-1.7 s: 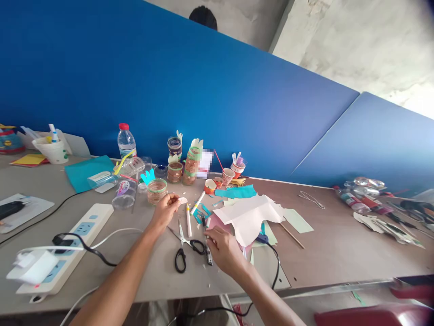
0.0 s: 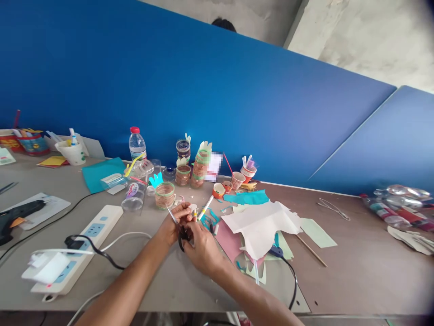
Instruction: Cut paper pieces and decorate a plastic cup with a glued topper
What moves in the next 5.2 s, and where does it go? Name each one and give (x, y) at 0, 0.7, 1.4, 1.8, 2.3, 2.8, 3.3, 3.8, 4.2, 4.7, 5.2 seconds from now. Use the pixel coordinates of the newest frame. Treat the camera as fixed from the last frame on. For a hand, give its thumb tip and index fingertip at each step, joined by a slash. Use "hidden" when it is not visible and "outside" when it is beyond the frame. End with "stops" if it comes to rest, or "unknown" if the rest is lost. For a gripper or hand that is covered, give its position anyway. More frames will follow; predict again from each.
black-handled scissors: (180, 229) (215, 224) (200, 223) (201, 223) (201, 223) (201, 223) (210, 221) (203, 225) stops
small white paper piece: (193, 207) (194, 206) (198, 209) stops
right hand: (188, 242)/(184, 232) (209, 227)/(209, 217) (200, 234)/(200, 224) (200, 233)/(201, 225) (201, 233)/(200, 226) (201, 233)/(199, 226) (206, 226)/(204, 222) (201, 235)/(200, 227) stops

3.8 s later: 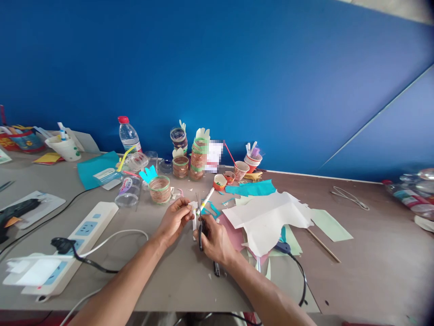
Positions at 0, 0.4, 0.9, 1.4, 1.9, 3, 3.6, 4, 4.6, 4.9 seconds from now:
black-handled scissors: (201, 221) (203, 220) (201, 221) (200, 221) (218, 207) (217, 207) (199, 221) stops
small white paper piece: (194, 206) (195, 206) (196, 208) (193, 208) (197, 211) (205, 217) (192, 202) stops
left hand: (194, 206)/(189, 205) (195, 207)/(191, 206) (196, 208)/(193, 206) (194, 206)/(192, 205) (197, 208)/(197, 208) (207, 217)/(200, 224) (192, 203)/(188, 209) (194, 204)/(190, 210) stops
right hand: (197, 232)/(198, 223) (199, 229)/(199, 222) (198, 231)/(198, 224) (198, 232)/(197, 225) (206, 220)/(210, 208) (207, 215)/(213, 206) (196, 232)/(196, 221) (196, 232)/(196, 221) (199, 231)/(194, 221) (199, 233)/(194, 224)

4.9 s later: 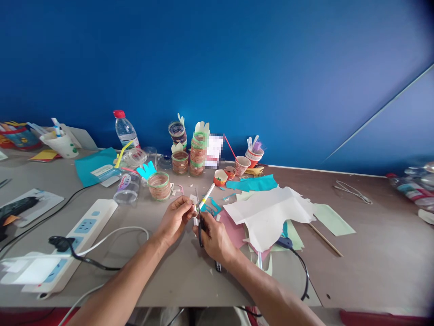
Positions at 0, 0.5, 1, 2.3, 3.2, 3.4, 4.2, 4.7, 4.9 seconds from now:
black-handled scissors: (199, 218) (200, 220) (201, 221) (218, 204) (219, 207) (210, 217) (203, 223) stops
small white paper piece: (193, 199) (193, 200) (196, 202) (206, 214) (202, 205) (196, 201) stops
left hand: (194, 201)/(190, 208) (194, 201)/(190, 210) (195, 203)/(192, 211) (207, 215)/(199, 221) (202, 208)/(198, 216) (197, 205)/(193, 212) stops
right hand: (199, 229)/(194, 221) (197, 228)/(194, 222) (196, 227)/(196, 222) (207, 211)/(211, 204) (210, 215)/(212, 208) (202, 224)/(204, 214) (198, 230)/(199, 222) stops

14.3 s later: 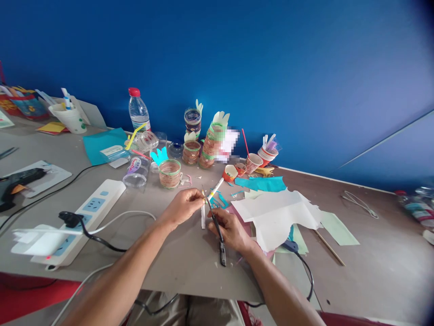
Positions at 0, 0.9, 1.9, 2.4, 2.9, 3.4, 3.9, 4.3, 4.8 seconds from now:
black-handled scissors: (212, 213) (216, 209) (228, 202) (233, 199) (230, 201) (222, 208) (213, 212) stops
small white paper piece: (205, 197) (205, 197) (217, 211) (218, 211) (217, 209) (211, 203) (209, 204) stops
left hand: (205, 201)/(203, 205) (205, 198)/(202, 201) (220, 212)/(213, 215) (222, 213)/(217, 212) (221, 211)/(215, 211) (213, 202)/(210, 207) (210, 202)/(208, 206) (207, 203)/(207, 205) (205, 203)/(206, 205)
right hand: (210, 224)/(209, 220) (210, 220)/(211, 216) (216, 211)/(222, 200) (219, 208)/(226, 199) (216, 211)/(223, 201) (214, 217)/(216, 206) (211, 225)/(209, 213) stops

